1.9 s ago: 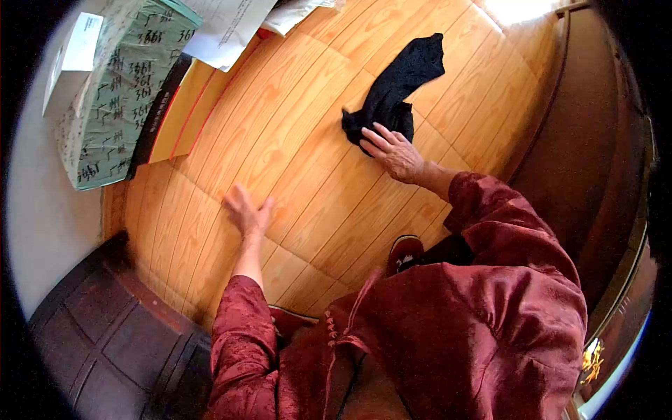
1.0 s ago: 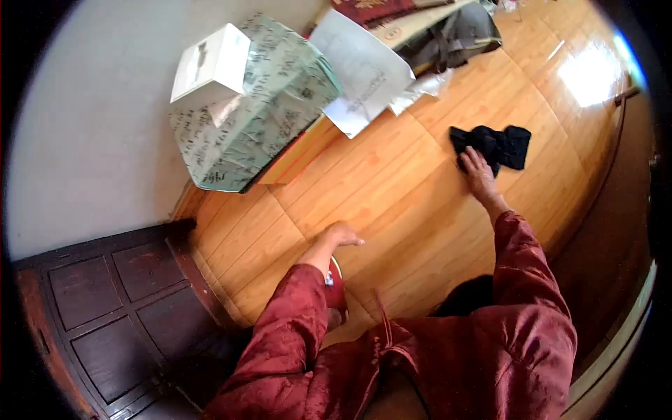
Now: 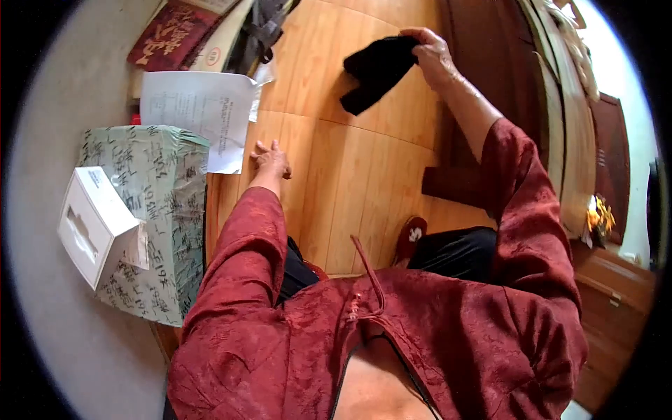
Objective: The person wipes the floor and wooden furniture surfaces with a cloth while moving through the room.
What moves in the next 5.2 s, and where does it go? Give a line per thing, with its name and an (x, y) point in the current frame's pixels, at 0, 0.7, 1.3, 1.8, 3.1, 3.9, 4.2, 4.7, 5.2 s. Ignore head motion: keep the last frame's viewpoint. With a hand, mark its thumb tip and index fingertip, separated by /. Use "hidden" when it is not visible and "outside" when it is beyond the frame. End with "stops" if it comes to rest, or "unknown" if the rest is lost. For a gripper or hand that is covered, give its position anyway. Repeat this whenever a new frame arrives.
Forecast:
black cloth: (378, 68) (389, 113) (386, 112) (380, 67) (344, 31) (301, 65) (307, 8) (324, 75) (343, 21)
left hand: (289, 178)/(273, 140) (289, 166)/(274, 143) (280, 139)/(276, 150) (291, 173)/(272, 142) (291, 172)/(272, 143) (292, 171)/(272, 141) (288, 174)/(271, 144) (292, 170)/(273, 142) (295, 160)/(272, 143)
right hand: (415, 48)/(401, 33) (414, 136)/(418, 122) (383, 130)/(402, 122) (372, 72)/(397, 71) (349, 35)/(351, 26) (299, 79)/(289, 65) (304, 5)/outside (334, 86)/(324, 82) (355, 29)/(347, 21)

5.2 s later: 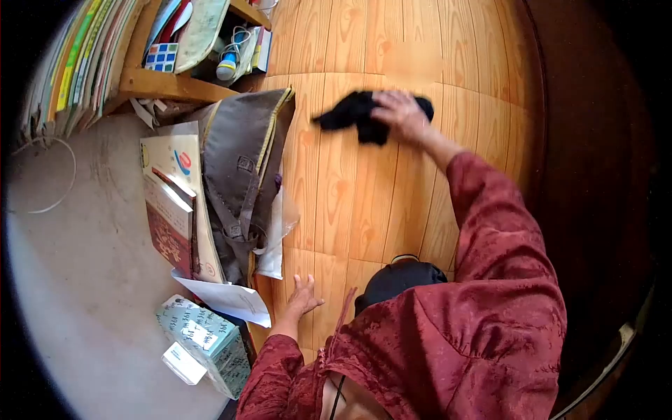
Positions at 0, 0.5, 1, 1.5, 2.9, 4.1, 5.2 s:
black cloth: (370, 113) (369, 141) (402, 35) (376, 157) (477, 123) hidden outside
left hand: (324, 302)/(308, 275) (350, 231)/(335, 196) (354, 235)/(335, 197) (351, 236)/(335, 199) (323, 140)/(330, 93) (311, 128)/(326, 98) (323, 138)/(322, 99)
right hand: (390, 120)/(375, 112) (375, 178)/(365, 170) (409, 49)/(400, 39) (395, 180)/(387, 175) (487, 133)/(497, 142) (490, 268)/(492, 272) outside

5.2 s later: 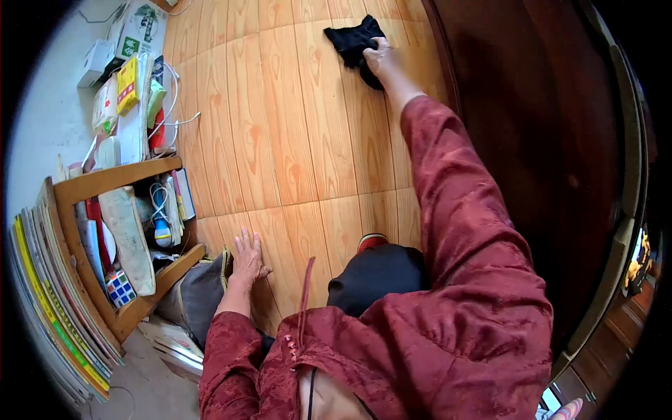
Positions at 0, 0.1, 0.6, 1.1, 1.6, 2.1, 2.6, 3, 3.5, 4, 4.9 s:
black cloth: (359, 46) (372, 47) (439, 162) (365, 56) (436, 181) (339, 124) (310, 137) (295, 182) (274, 127) (284, 230) (210, 208)
right hand: (366, 49)/(373, 39) (386, 49)/(395, 38) (428, 194)/(447, 185) (367, 51)/(367, 37) (423, 211)/(440, 195) (326, 113)/(344, 104) (322, 185)/(318, 171) (317, 173)/(306, 171) (287, 118)/(267, 105) (296, 230)/(285, 232) (217, 219)/(213, 219)

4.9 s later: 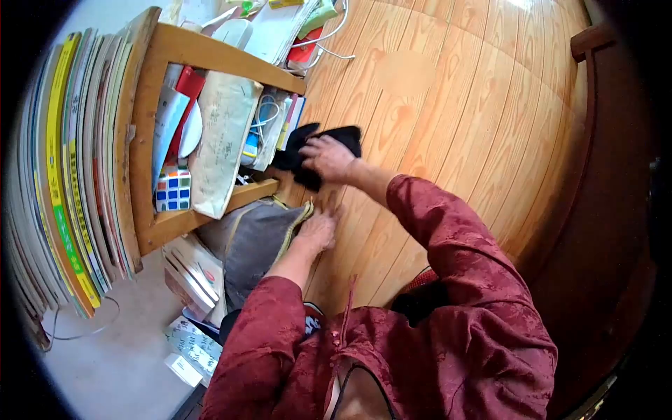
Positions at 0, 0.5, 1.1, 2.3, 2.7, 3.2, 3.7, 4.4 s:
black cloth: (313, 153) (391, 30) (405, 67) (481, 123) (468, 179) (521, 124) (493, 180) (512, 93)
left hand: (330, 243)/(340, 206) (326, 240)/(341, 205) (326, 240)/(342, 206) (325, 239)/(342, 204) (326, 243)/(341, 204) (326, 241)/(342, 205) (331, 243)/(342, 204) (358, 242)/(358, 208)
right hand: (315, 169)/(309, 165) (395, 39)/(388, 25) (416, 79)/(409, 68) (477, 149)/(469, 137) (473, 202)/(470, 197) (527, 145)/(521, 139) (491, 210)/(486, 200) (513, 113)/(503, 95)

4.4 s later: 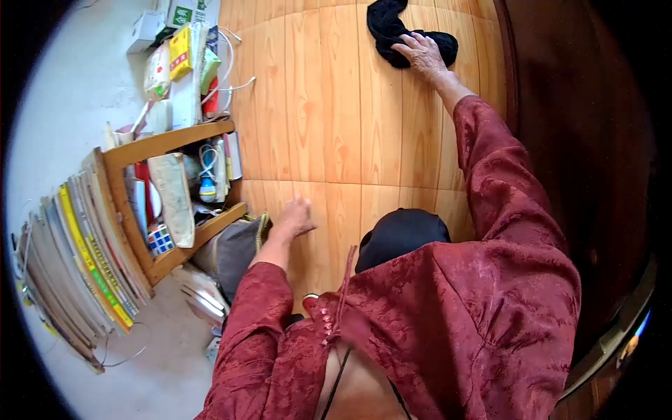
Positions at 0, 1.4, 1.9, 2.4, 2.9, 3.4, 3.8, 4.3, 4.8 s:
black cloth: (401, 37) outside (334, 32) (394, 136) outside (465, 148) (492, 77) outside outside
left hand: (314, 230)/(308, 202) (328, 40)/(327, 46) (328, 33)/(338, 36) (385, 136)/(400, 137) outside (451, 155)/(470, 158) (517, 105)/(524, 104) outside outside
right hand: (411, 55)/(394, 44) outside (431, 53)/(443, 37) (448, 125)/(482, 107) (443, 127)/(479, 111) (437, 175)/(460, 167) (438, 172)/(467, 160) stops

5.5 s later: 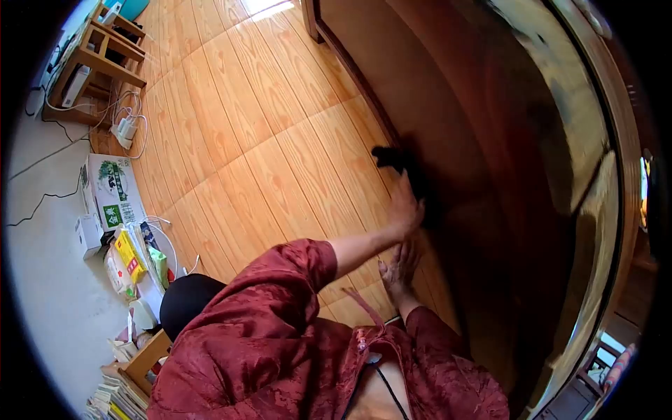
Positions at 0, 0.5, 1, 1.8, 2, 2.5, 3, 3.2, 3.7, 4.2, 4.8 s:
black cloth: (405, 173) (432, 219) (445, 296) (480, 387) (487, 373) (454, 318) (484, 356) (487, 323) (388, 57) (446, 143) (338, 4)
left hand: (421, 197)/(403, 167) (421, 219)/(416, 200) (446, 292)/(443, 276) (422, 297)/(424, 286) (441, 315)/(437, 301) (464, 309)/(466, 308) (501, 342)/(497, 343) (493, 303)/(500, 306) (365, 28)/(368, 30) (484, 158)/(479, 121) (349, 15)/(339, 10)
right hand: (381, 262)/(399, 241) (385, 295)/(392, 274) (457, 326)/(437, 318) (484, 386)/(483, 381) (498, 379)/(497, 368) (467, 335)/(452, 328) (453, 340)/(443, 332) (453, 335)/(444, 329) (467, 347)/(456, 336) outside/(550, 409) (559, 290)/(595, 197)

